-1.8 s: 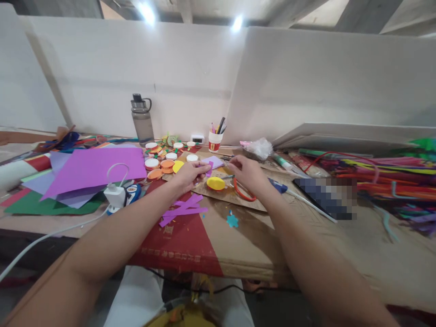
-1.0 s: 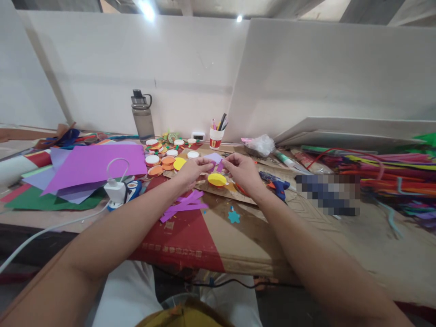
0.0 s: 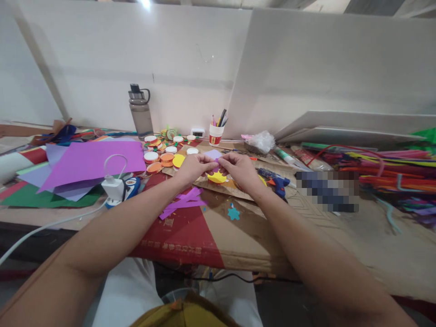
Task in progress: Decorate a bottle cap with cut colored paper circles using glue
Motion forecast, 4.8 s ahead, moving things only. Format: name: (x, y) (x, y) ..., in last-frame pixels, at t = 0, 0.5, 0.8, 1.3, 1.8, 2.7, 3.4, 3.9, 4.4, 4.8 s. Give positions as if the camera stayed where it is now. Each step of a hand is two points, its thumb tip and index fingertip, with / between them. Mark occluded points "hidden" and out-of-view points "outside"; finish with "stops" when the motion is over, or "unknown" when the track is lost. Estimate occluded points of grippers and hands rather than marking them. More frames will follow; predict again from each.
small purple paper strip: (217, 164) (217, 167) (217, 167) (217, 167) (217, 167) (216, 164) (209, 157) (210, 157) (204, 146) (202, 143)
scissors with red and yellow handles: (240, 180) (240, 180) (240, 180) (240, 180) (240, 180) (240, 180) (241, 170) (229, 161) (225, 151) (227, 156)
left hand: (220, 165)/(215, 167) (220, 164)/(216, 167) (221, 164)/(216, 166) (221, 165)/(217, 166) (221, 163)/(216, 166) (217, 162)/(214, 163) (212, 157)/(208, 157) (213, 153)/(209, 154) (205, 147)/(202, 148) (203, 144)/(200, 146)
right hand: (218, 159)/(217, 164) (218, 160)/(218, 164) (218, 160)/(218, 164) (219, 159)/(218, 163) (219, 158)/(219, 164) (226, 156)/(222, 160) (242, 173)/(244, 166) (228, 162)/(228, 151) (220, 162)/(220, 145) (220, 165)/(216, 154)

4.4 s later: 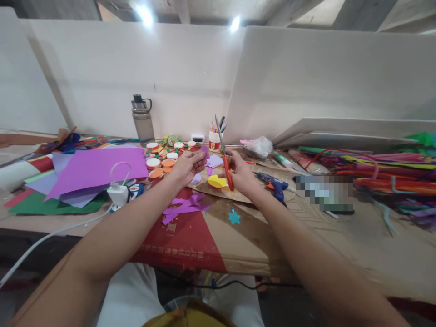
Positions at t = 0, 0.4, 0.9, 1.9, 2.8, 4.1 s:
small purple paper strip: (204, 153) (202, 150) (198, 145) (198, 146) (199, 147) (205, 153)
scissors with red and yellow handles: (225, 157) (227, 162) (218, 171) (217, 173) (217, 175) hidden
left hand: (206, 153)/(203, 154) (204, 151)/(201, 152) (198, 148)/(196, 149) (198, 148)/(196, 150) (201, 149)/(197, 150) (206, 155)/(204, 156)
right hand: (220, 168)/(220, 152) (220, 170)/(217, 160) (213, 175)/(217, 180) (211, 178)/(216, 183) (211, 179)/(214, 181) unknown

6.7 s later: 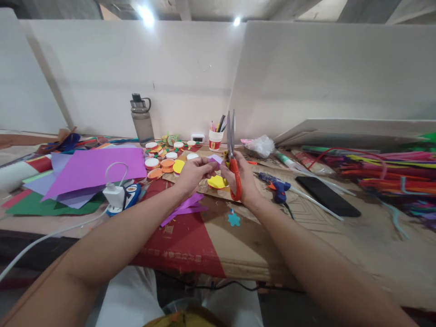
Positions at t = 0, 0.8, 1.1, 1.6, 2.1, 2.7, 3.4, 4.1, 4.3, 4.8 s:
small purple paper strip: (213, 164) (200, 152) stops
scissors with red and yellow handles: (232, 159) (228, 160) (222, 169) (219, 170) stops
left hand: (218, 163)/(216, 166) (204, 149)/(201, 151) (198, 147)/(198, 149) stops
right hand: (219, 165)/(225, 158) (217, 165)/(219, 158) (212, 173)/(214, 174) (210, 174)/(217, 180) stops

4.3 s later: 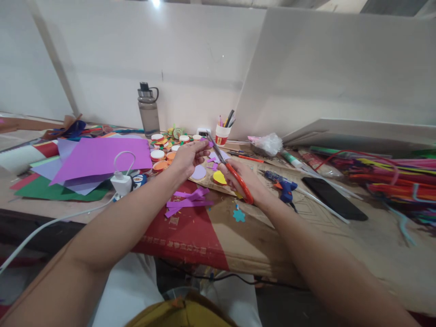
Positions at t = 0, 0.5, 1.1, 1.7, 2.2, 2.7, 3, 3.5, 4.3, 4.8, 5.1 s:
small purple paper strip: (208, 143) (208, 143) (209, 143) (224, 154) (219, 149) (215, 144) stops
scissors with red and yellow handles: (226, 163) (226, 163) (227, 162) (249, 148) (231, 157) (235, 154) (234, 156) (227, 162) stops
left hand: (208, 141)/(207, 143) (208, 142)/(207, 143) (209, 141)/(209, 142) (228, 154)/(224, 157) (222, 167)/(226, 165) (224, 163)/(220, 163) (215, 141)/(213, 142) (212, 143)/(211, 143) (213, 143)/(212, 145) stops
right hand: (216, 166)/(225, 175) (217, 165)/(225, 175) (218, 163)/(224, 170) (228, 155)/(236, 145) (228, 168)/(225, 150) (227, 163)/(228, 147) (225, 160)/(226, 155) (218, 165)/(219, 167) (217, 168)/(221, 172) stops

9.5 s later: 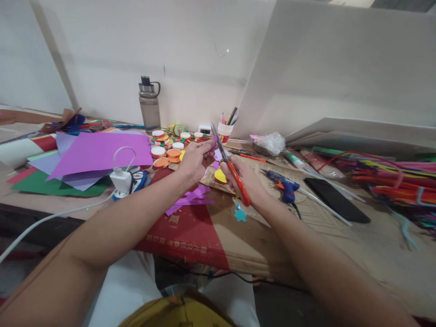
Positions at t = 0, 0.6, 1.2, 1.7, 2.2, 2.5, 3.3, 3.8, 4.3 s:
small purple paper strip: (215, 142) (214, 144) (215, 143) (215, 142) (218, 147) (221, 151) (221, 163) (222, 164) (222, 178)
scissors with red and yellow handles: (228, 161) (225, 162) (223, 163) (221, 163) (235, 159) (239, 166) (252, 161) stops
left hand: (217, 141)/(215, 143) (216, 142)/(214, 144) (216, 143)/(214, 145) (216, 143)/(213, 146) (220, 144)/(218, 149) (222, 149)/(220, 153) (228, 165)/(221, 161) (227, 170)/(222, 163) (212, 147)/(208, 152)
right hand: (218, 166)/(224, 171) (217, 167)/(224, 172) (217, 167)/(225, 174) (216, 168)/(220, 171) (226, 158)/(228, 164) (235, 167)/(239, 168) (228, 168)/(221, 165) (226, 171)/(221, 171) (225, 179)/(223, 181)

